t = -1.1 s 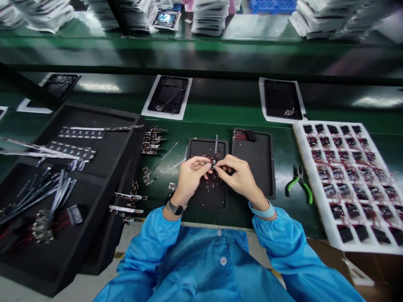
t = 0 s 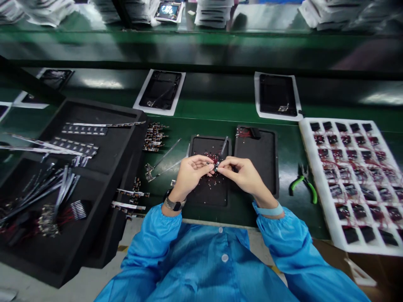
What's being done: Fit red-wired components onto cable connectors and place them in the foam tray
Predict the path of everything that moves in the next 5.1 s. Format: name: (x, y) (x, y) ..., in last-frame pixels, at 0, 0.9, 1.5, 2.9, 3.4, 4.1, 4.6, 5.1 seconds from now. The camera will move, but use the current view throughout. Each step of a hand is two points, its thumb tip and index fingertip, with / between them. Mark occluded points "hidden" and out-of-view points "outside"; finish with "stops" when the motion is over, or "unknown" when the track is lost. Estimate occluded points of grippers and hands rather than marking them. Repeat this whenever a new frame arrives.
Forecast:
flex cable with small circuit board: (220, 157) (222, 157) (197, 137) (220, 165) (219, 163) (221, 166) stops
tiny red-wired component: hidden hidden (217, 166) (222, 163) (220, 162) (216, 170) (217, 175) (218, 175)
left hand: (215, 166)/(213, 163) (217, 170)/(214, 165) (192, 153)/(189, 149) (220, 166)/(221, 166) (221, 168)/(222, 167) (215, 165)/(214, 159) (218, 172)/(219, 169) (217, 172)/(218, 171)
right hand: (217, 169)/(218, 171) (217, 173)/(218, 174) (219, 168)/(217, 164) (222, 162)/(223, 163) (221, 164)/(219, 163) (225, 169)/(224, 172) (221, 177)/(221, 181) (220, 176)/(221, 180)

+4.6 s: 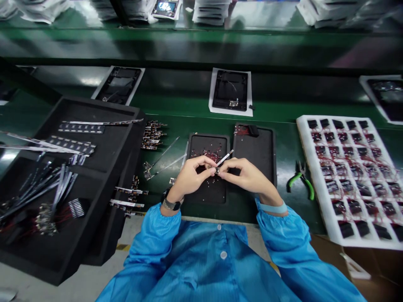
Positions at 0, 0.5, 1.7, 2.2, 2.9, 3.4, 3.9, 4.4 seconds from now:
flex cable with small circuit board: (222, 162) (222, 162) (220, 162) (220, 163) (220, 162) (216, 130) (343, 96) (329, 108)
tiny red-wired component: (216, 172) (216, 172) (216, 172) (216, 175) (216, 173) (273, 134) hidden hidden
left hand: (216, 170)/(217, 167) (216, 170)/(217, 168) (215, 170)/(216, 169) (216, 172)/(216, 172) (217, 171)/(217, 170) (267, 136)/(270, 129) outside (360, 96)/(359, 96)
right hand: (219, 174)/(219, 178) (219, 173)/(220, 177) (218, 173)/(218, 177) (217, 176)/(218, 180) (218, 175)/(218, 177) (255, 154)/(250, 158) unknown

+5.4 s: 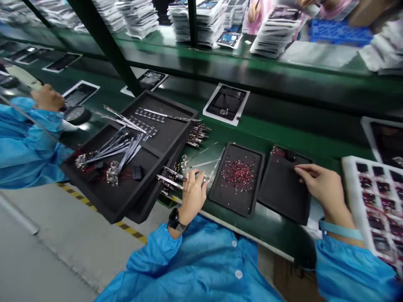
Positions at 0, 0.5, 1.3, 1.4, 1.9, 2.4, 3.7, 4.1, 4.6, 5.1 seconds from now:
flex cable with small circuit board: (212, 172) (215, 168) (258, 161) (259, 162) (260, 165) (259, 166) (244, 138) (244, 141) (244, 142) (250, 145)
tiny red-wired component: hidden hidden hidden hidden hidden hidden hidden hidden (236, 173) (246, 170)
left hand: (204, 183)/(206, 174) (214, 186)/(216, 186) (254, 168)/(250, 166) (254, 169)/(251, 167) (255, 171)/(252, 170) (254, 172)/(251, 171) (238, 151)/(234, 151) (236, 150)/(233, 149) (235, 151)/(233, 149) (238, 154)/(235, 152)
right hand: (293, 167)/(294, 169) (259, 167)/(255, 168) (255, 172)/(252, 176) (254, 173)/(250, 176) (254, 174)/(251, 180) (253, 175)/(248, 180) (249, 181)/(245, 177) (246, 176)/(247, 176) (237, 172)/(237, 174) (247, 170)/(248, 170)

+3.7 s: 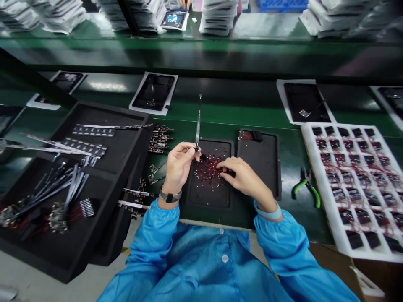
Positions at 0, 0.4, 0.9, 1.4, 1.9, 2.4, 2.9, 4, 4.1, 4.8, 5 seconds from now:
flex cable with small circuit board: (198, 133) (202, 136) (203, 137) (208, 139) (194, 139) (189, 152) (215, 167) (223, 167) stops
tiny red-wired component: hidden hidden (208, 167) (212, 165) (222, 161) (234, 159) (233, 161) (218, 174) (218, 174) (218, 179) (218, 178)
left hand: (195, 149)/(194, 148) (194, 148)/(192, 146) (194, 149)/(193, 147) (198, 151)/(197, 149) (196, 152)/(193, 148) (196, 154)/(192, 146) (209, 162)/(209, 156) (217, 173)/(220, 173) stops
right hand: (220, 173)/(217, 170) (218, 168)/(219, 167) (209, 166)/(209, 168) (212, 165)/(215, 163) (223, 165)/(219, 162) (237, 163)/(233, 160) (232, 161)/(233, 162) (220, 175)/(220, 177) (219, 175)/(220, 177) (218, 180)/(219, 182) (218, 179)/(218, 180)

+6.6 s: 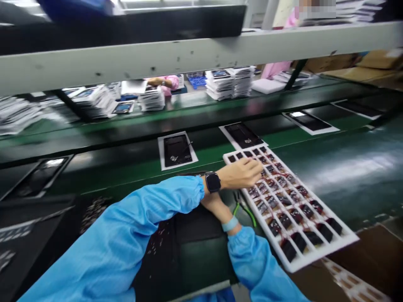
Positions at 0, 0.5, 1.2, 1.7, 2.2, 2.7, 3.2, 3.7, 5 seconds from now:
flex cable with small circuit board: (80, 262) (80, 262) (80, 262) (94, 267) (90, 276) (67, 272) (116, 205) (143, 206) (141, 206)
black speaker with red wires: (263, 171) (231, 190) hidden hidden hidden hidden hidden hidden hidden
left hand: (256, 175)/(254, 173) (213, 213)/(216, 207) (96, 291)/(87, 272) (90, 286)/(92, 269) (91, 287)/(90, 281) (78, 277)/(73, 258) (124, 216)/(122, 212) (146, 216)/(143, 214) (149, 216)/(145, 217)

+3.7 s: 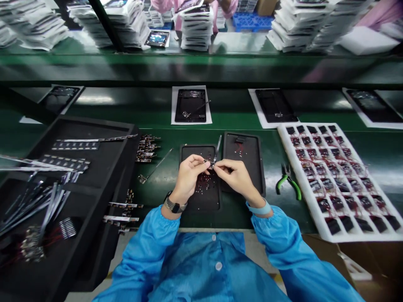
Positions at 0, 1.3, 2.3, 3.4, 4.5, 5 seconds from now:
flex cable with small circuit board: (215, 154) (214, 154) (217, 162) (180, 137) (190, 150) (199, 161)
tiny red-wired component: hidden hidden hidden (197, 166) (202, 160) (205, 162)
left hand: (211, 164)/(203, 161) (213, 165)/(204, 164) (215, 168)/(204, 167) (170, 149)/(165, 148) (183, 152)/(181, 148) (199, 163)/(197, 155)
right hand: (215, 167)/(213, 170) (215, 168)/(213, 172) (214, 173)/(214, 174) (198, 167)/(202, 167) (202, 160)/(203, 162) (206, 163)/(205, 164)

